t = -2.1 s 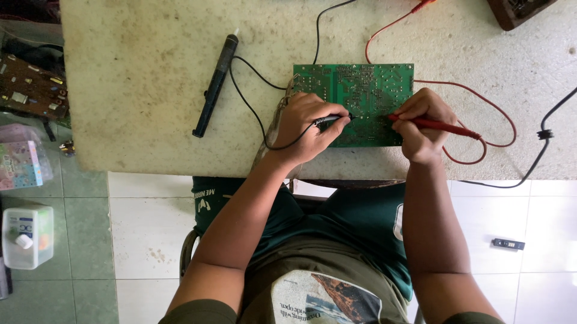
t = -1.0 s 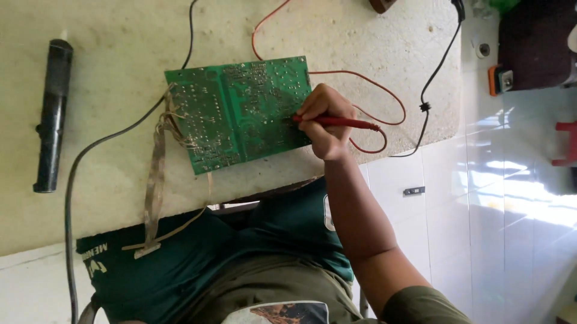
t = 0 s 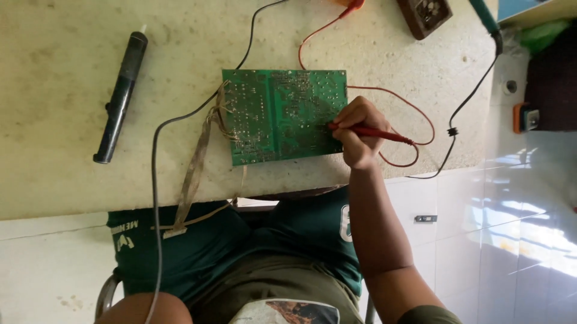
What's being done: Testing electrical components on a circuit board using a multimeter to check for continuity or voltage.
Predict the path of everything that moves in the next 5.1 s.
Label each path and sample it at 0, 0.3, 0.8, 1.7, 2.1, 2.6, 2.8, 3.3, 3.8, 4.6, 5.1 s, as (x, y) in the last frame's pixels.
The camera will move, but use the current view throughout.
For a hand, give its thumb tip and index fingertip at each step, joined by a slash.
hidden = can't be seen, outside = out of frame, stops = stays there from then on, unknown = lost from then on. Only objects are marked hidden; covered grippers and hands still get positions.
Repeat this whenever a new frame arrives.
red multimeter probe: (370, 131) (368, 127) (363, 130) (349, 132) (348, 130) (348, 130) (350, 129) (351, 129) (343, 130) stops
black multimeter probe: hidden (249, 220) (250, 182) (251, 147) (252, 139) stops
left hand: (86, 309)/outside (227, 192)/(163, 140) (265, 122)/(257, 111) (272, 147)/(268, 140) (270, 141)/(264, 135) stops
right hand: (333, 128)/(342, 128) (330, 125)/(338, 123) (327, 127)/(336, 126) (320, 128)/(326, 125) (320, 124)/(328, 123) (320, 125)/(329, 124) (321, 125)/(329, 125) (321, 126)/(328, 126) (316, 129)/(323, 127) stops

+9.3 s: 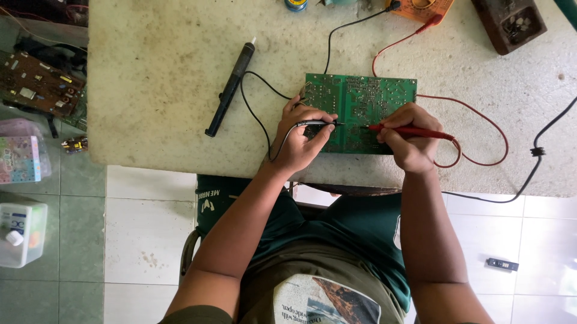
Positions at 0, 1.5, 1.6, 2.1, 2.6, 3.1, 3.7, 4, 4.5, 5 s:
red multimeter probe: (410, 131) (404, 133) (402, 133) (403, 133) (403, 133) (403, 133) (403, 132) (402, 133) (402, 133) (422, 121)
left hand: (333, 126)/(331, 122) (334, 125)/(332, 121) (334, 125)/(332, 120) (334, 125)/(332, 121) (336, 126)/(333, 122) (336, 138)/(334, 133) stops
right hand: (382, 128)/(389, 128) (376, 133)/(384, 130) (374, 134)/(381, 130) (374, 133)/(380, 130) (373, 133)/(380, 130) (374, 133)/(379, 131) (375, 132)/(380, 131) (374, 133)/(380, 131) (374, 133)/(380, 131) (391, 117)/(401, 117)

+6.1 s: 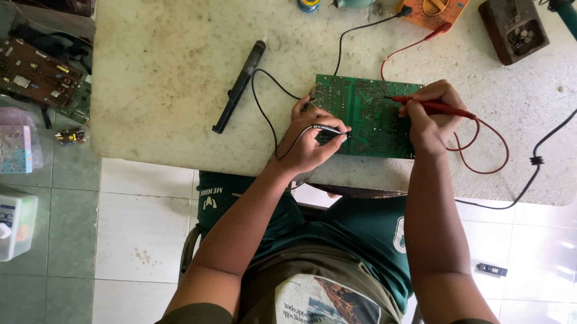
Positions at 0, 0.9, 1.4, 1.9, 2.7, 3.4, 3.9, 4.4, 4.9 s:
black multimeter probe: (332, 130) (331, 129) (330, 131) (333, 99) stops
left hand: (345, 137)/(343, 132) (345, 138)/(344, 132) (343, 134)/(341, 132) (347, 99)/(347, 93) stops
right hand: (410, 100)/(417, 102) (409, 100)/(416, 102) (410, 99)/(416, 101) (410, 100)/(414, 101) (408, 99)/(413, 101) (408, 99)/(414, 101) (409, 98)/(414, 100) (423, 97)/(425, 96) (420, 96)/(423, 97)

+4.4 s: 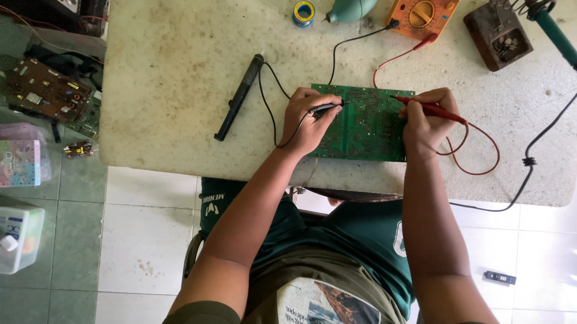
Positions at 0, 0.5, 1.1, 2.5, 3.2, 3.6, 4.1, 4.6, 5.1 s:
red multimeter probe: (430, 109) (428, 108) (429, 108) (454, 111) (445, 117) stops
left hand: (336, 107)/(337, 101) (337, 106)/(337, 101) (337, 106)/(337, 101) (339, 105)/(338, 100) (339, 105)/(338, 100) (339, 106)/(338, 100) (339, 106)/(338, 99) (346, 115)/(346, 108) (347, 117)/(346, 107)
right hand: (413, 103)/(415, 102) (410, 102)/(412, 102) (410, 101)/(412, 102) (436, 111)/(444, 109) (431, 115)/(438, 118) stops

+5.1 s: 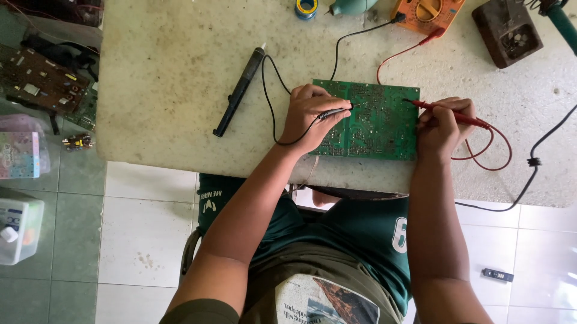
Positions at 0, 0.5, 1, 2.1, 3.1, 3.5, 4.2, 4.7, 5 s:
right hand: (435, 111)/(442, 114) (435, 111)/(442, 114) (436, 112)/(442, 114) (436, 111)/(442, 113) (434, 116)/(442, 117) (434, 116)/(440, 118) (433, 114)/(440, 114) (431, 106)/(439, 106) (431, 103)/(431, 103)

